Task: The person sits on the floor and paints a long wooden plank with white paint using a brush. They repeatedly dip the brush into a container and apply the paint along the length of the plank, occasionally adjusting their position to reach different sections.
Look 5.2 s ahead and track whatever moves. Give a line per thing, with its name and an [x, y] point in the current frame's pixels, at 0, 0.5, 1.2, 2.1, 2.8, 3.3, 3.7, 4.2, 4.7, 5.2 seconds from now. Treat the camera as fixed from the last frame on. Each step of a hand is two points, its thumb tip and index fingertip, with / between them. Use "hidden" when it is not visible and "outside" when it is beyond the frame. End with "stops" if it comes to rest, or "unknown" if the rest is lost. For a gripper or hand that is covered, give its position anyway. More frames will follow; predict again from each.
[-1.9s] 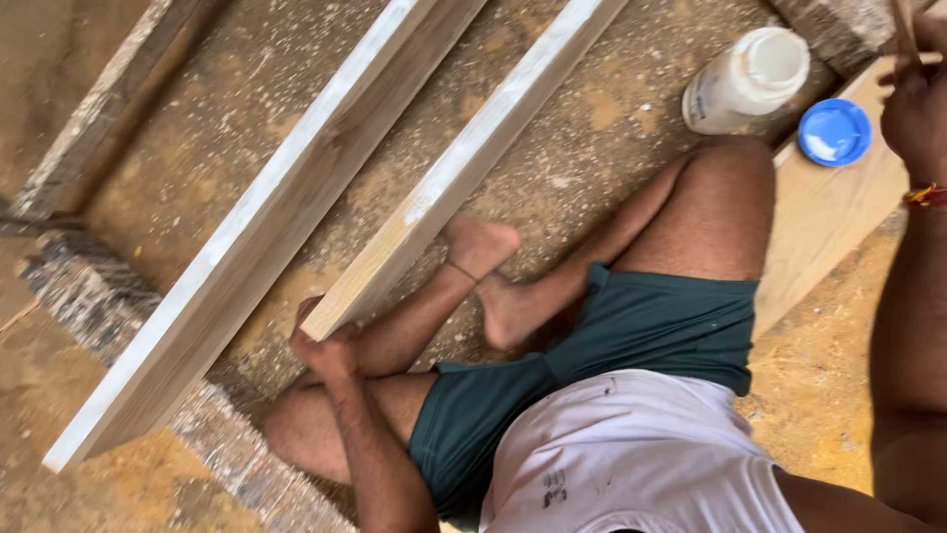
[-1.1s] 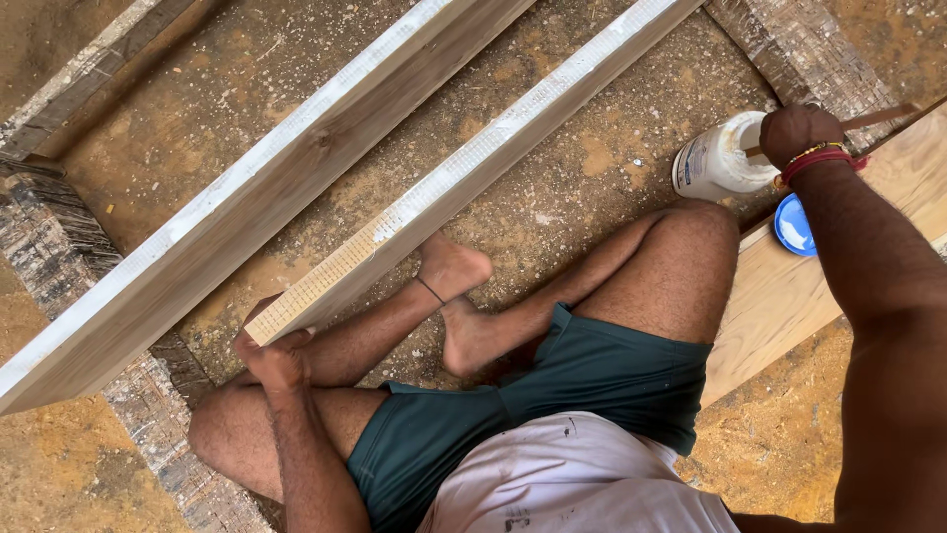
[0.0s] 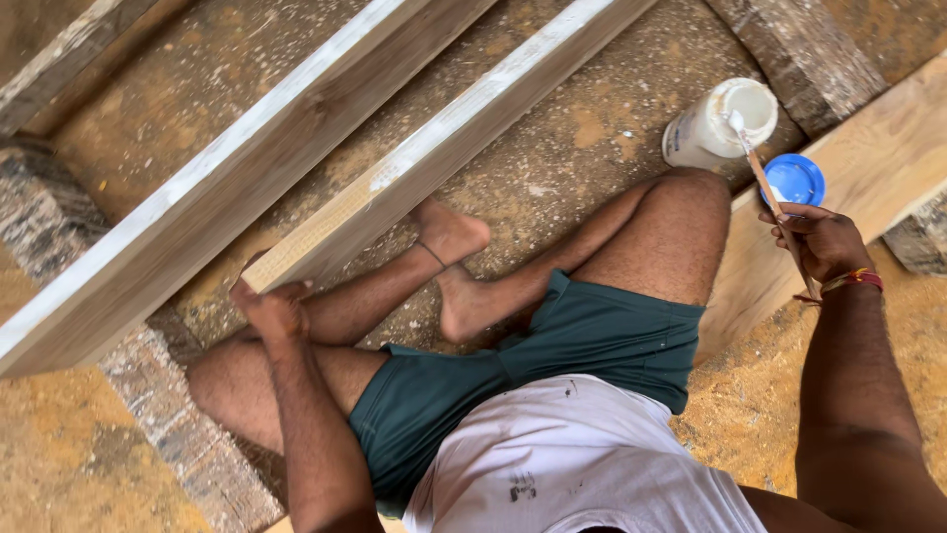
wooden paint stick brush: [775, 209] [427, 185] [418, 204] [334, 286] [313, 212] [241, 306] [225, 311] [272, 286] [294, 287] [378, 232]
wooden plank with white edge: [466, 126] [433, 123] [398, 124] [375, 136] [364, 150] [351, 148] [358, 147] [359, 154] [364, 158] [371, 146]
left hand: [295, 285]/[275, 255] [267, 267]/[250, 234] [254, 263]/[245, 228] [254, 256]/[244, 222] [261, 252]/[252, 220] [269, 246]/[254, 214] [273, 244]/[261, 213] [272, 250]/[266, 219] [274, 252]/[256, 215] [281, 255]/[269, 219]
right hand: [788, 216]/[776, 209] [486, 196]/[469, 180] [448, 214]/[420, 204] [373, 307]/[328, 287] [361, 245]/[323, 221] [309, 334]/[264, 313] [289, 336]/[245, 316] [323, 319]/[281, 297] [347, 316]/[293, 291] [420, 277]/[383, 247]

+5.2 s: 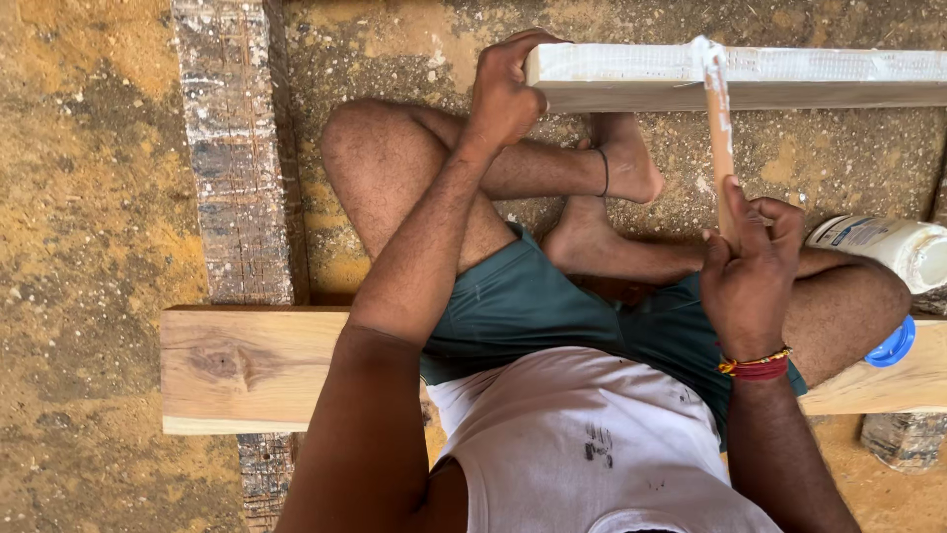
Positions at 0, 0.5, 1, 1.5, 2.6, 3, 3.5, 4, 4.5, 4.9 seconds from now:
wooden paint stick brush: [724, 166] [796, 165] [818, 21] [860, 38] [763, 214] [791, 175] [685, 170] [791, 186] [808, 197] [844, 190]
wooden plank with white edge: [769, 77] [799, 75] [805, 80] [804, 76] [798, 84] [793, 88] [797, 93] [803, 88] [800, 99] [795, 93]
right hand: [709, 234]/[728, 186] [779, 230]/[796, 187] [895, 5]/outside [897, 70]/[868, 56] [765, 247]/[766, 217] [785, 225]/[805, 182] [702, 230]/[711, 189] [763, 244]/[785, 201] [785, 252]/[802, 202] [813, 245]/[834, 203]

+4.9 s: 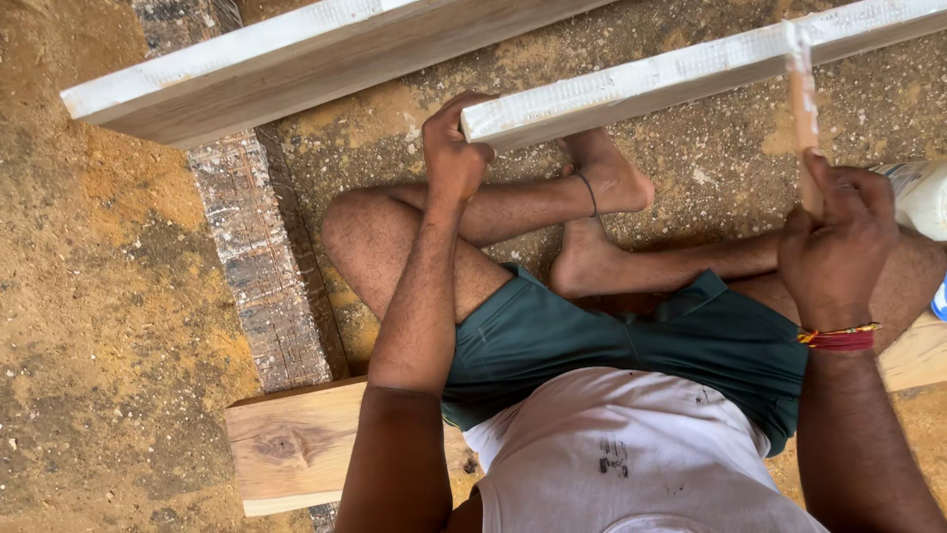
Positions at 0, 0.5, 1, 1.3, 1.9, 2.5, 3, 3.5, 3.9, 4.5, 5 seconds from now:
wooden paint stick brush: [808, 145] [761, 183] [567, 196] [576, 175] [650, 205] [726, 178] [514, 205] [558, 193] [823, 134] [795, 145] [834, 130]
wooden plank with white edge: [722, 67] [726, 74] [711, 67] [694, 75] [682, 88] [670, 82] [670, 91] [688, 77] [686, 75] [727, 67] [739, 64]
left hand: [489, 152]/[494, 107] [487, 153]/[496, 109] [484, 149]/[493, 107] [477, 147]/[490, 107] [476, 148]/[490, 105] [472, 151]/[485, 109] [478, 146]/[481, 111] [485, 152]/[487, 104] [482, 151]/[477, 103] [478, 152]/[476, 110] [472, 162]/[471, 120]
right hand: [798, 207]/[799, 161] [757, 229]/[764, 182] [606, 256]/[591, 211] [599, 232]/[588, 189] [658, 248]/[648, 208] [732, 231]/[722, 183] [542, 259]/[525, 213] [600, 241]/[586, 200] [804, 185]/[809, 143] [808, 157]/[801, 115] [852, 143]/[831, 111]

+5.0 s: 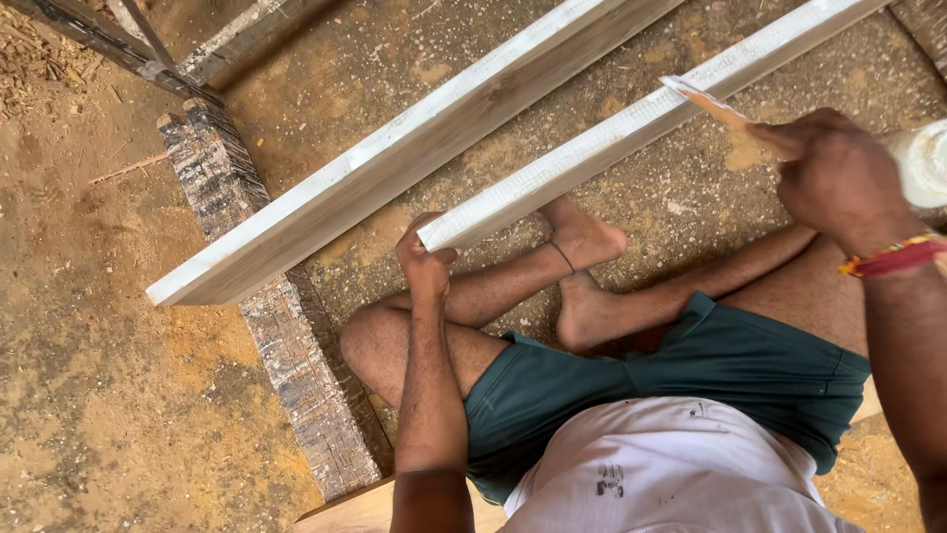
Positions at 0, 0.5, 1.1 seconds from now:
wooden paint stick brush: [777, 144] [723, 187] [763, 177]
left hand: [453, 251]/[443, 217] [446, 263]/[434, 226] [440, 264]/[427, 228]
right hand: [799, 150]/[766, 127] [731, 214]/[714, 175] [780, 204]/[763, 163]

